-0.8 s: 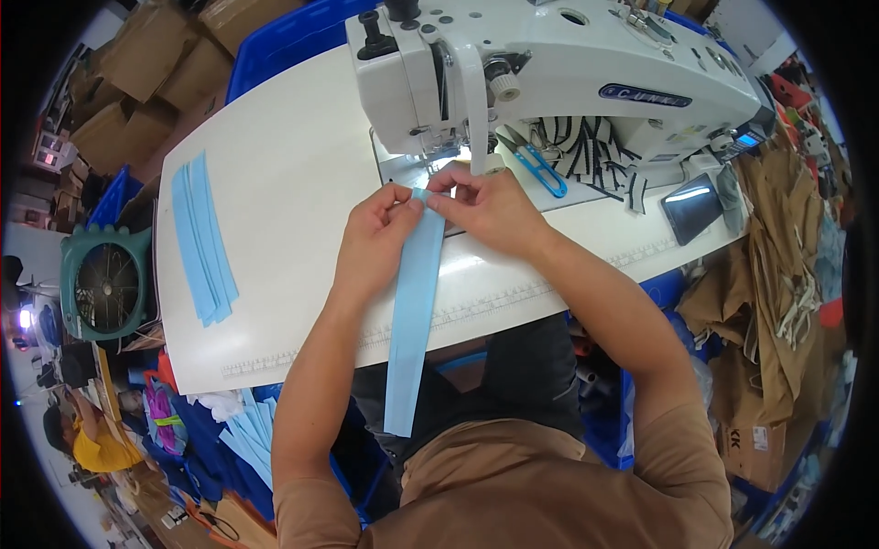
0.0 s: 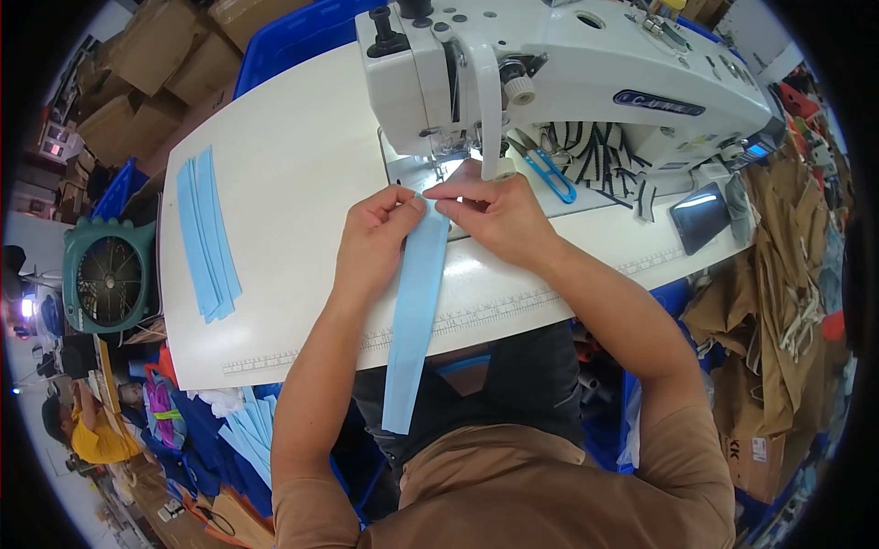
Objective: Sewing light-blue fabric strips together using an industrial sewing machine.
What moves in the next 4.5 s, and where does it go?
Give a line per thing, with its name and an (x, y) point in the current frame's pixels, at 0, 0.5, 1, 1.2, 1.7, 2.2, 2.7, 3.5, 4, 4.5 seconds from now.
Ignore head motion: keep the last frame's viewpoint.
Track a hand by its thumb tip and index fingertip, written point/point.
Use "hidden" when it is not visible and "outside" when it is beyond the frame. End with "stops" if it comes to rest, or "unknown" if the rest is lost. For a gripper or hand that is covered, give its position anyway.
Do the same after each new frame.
left hand: (420, 202)/(427, 211) (416, 205)/(427, 214) (418, 204)/(428, 217) (427, 207)/(432, 218) (429, 212)/(434, 223) (430, 215)/(435, 226) (439, 225)/(437, 224) (432, 216)/(431, 223) stops
right hand: (444, 210)/(432, 197) (449, 217)/(427, 205) (449, 210)/(441, 200) (446, 206)/(447, 214) (444, 224)/(448, 227) (446, 218)/(457, 230) stops

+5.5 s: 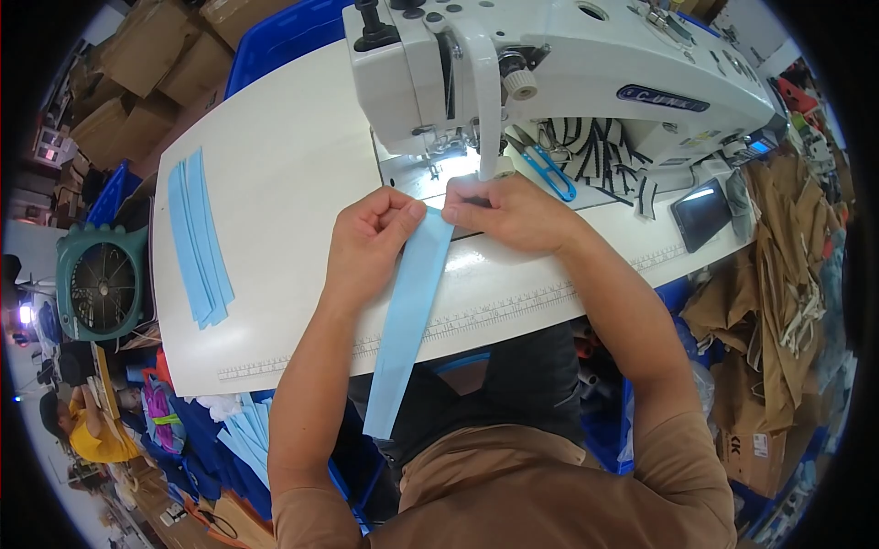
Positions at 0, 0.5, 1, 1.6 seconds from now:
light-blue fabric strip: (405, 321) (407, 325) (389, 320) (328, 202)
left hand: (420, 206)/(421, 216) (430, 213)/(428, 222) (428, 202)/(424, 208) (428, 229)/(438, 222)
right hand: (448, 218)/(455, 222) (443, 214)/(452, 226) (444, 217)/(453, 217) (466, 206)/(456, 196)

